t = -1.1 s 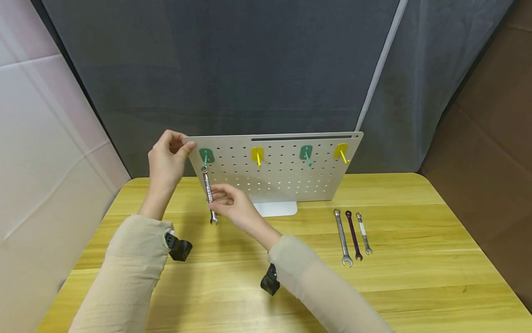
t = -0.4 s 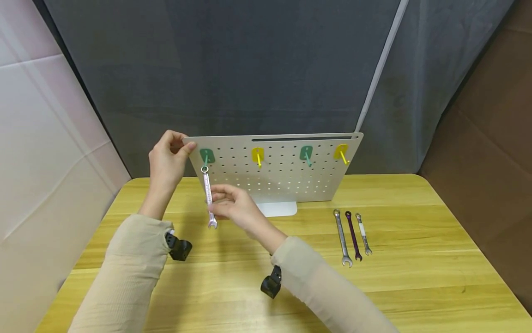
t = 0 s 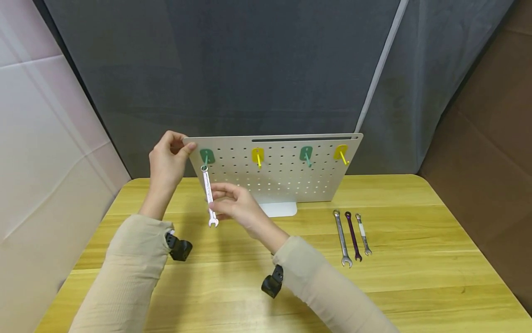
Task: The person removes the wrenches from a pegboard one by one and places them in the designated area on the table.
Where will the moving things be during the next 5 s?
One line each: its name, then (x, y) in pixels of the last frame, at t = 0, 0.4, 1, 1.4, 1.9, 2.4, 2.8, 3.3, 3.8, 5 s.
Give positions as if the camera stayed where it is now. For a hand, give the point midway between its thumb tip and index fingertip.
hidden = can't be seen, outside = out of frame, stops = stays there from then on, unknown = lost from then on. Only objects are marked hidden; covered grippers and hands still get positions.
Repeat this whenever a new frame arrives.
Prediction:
small shiny silver combination wrench: (209, 196) (211, 194) (241, 196) (267, 202) (303, 212) (340, 213) (359, 217) (369, 225) (374, 231) (376, 233)
right hand: (198, 195) (200, 194) (229, 194) (255, 201) (290, 209) (326, 208) (346, 213) (356, 224) (362, 229) (364, 231)

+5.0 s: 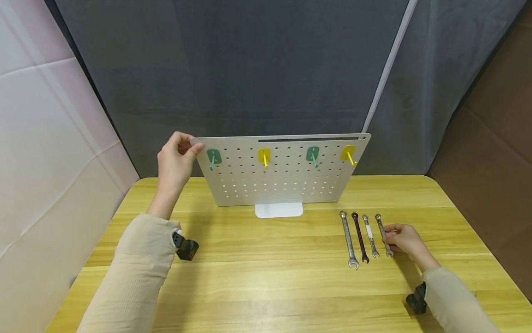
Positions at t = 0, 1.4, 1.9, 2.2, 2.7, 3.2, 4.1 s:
left hand: (188, 145) (188, 144) (189, 144) (189, 143) (189, 142) (174, 154) (183, 199)
right hand: (371, 233) (372, 234) (372, 234) (372, 234) (373, 231) (381, 201) (357, 198)

